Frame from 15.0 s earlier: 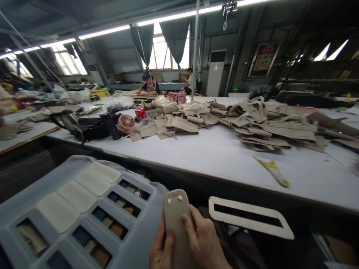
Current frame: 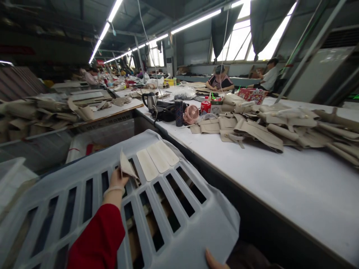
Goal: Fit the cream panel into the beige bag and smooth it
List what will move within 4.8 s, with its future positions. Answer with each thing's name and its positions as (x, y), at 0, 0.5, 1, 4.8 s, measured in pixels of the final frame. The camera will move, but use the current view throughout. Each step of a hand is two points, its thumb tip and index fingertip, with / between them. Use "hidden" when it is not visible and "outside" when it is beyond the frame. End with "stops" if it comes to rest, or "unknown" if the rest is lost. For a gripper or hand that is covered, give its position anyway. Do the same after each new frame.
cream panel with attached beige pocket: (128, 167) (188, 179) hidden outside
left hand: (126, 158)/(128, 161) (184, 192)/(181, 197) unknown

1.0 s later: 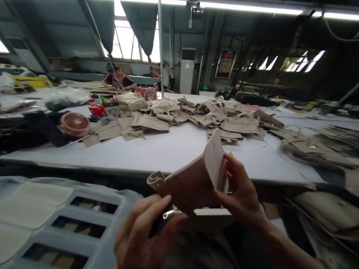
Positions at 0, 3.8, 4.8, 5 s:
beige bag: (212, 223) (192, 220) (188, 194) (188, 193)
cream panel with attached beige pocket: (205, 173) (206, 200) (211, 201) (212, 201)
left hand: (179, 211)/(170, 193) (177, 200)/(182, 196) (173, 194)/(185, 197) (173, 194)/(185, 196)
right hand: (207, 189)/(222, 156) (201, 213)/(193, 196) (192, 207)/(187, 197) (190, 209)/(183, 199)

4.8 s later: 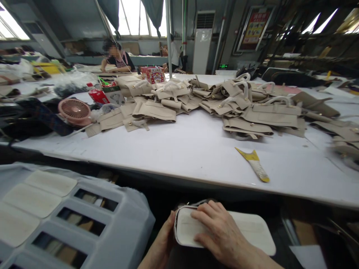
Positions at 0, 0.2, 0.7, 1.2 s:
beige bag: (194, 207) (194, 206) (203, 208) (210, 208)
left hand: (173, 210)/(189, 211) (174, 211)/(190, 210) (177, 210)/(183, 208) (190, 201)/(188, 211)

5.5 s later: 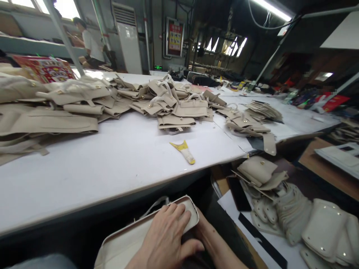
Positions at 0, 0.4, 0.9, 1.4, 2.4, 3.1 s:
beige bag: (147, 223) (142, 223) (162, 245) (170, 242) stops
cream panel with attached beige pocket: (143, 241) (139, 240) (160, 235) (160, 233) (159, 235) (159, 232)
left hand: (200, 245)/(191, 223) (178, 227)/(183, 226) (179, 205)/(187, 203) (183, 201)/(188, 202) (183, 200)/(187, 200) (182, 201)/(184, 200)

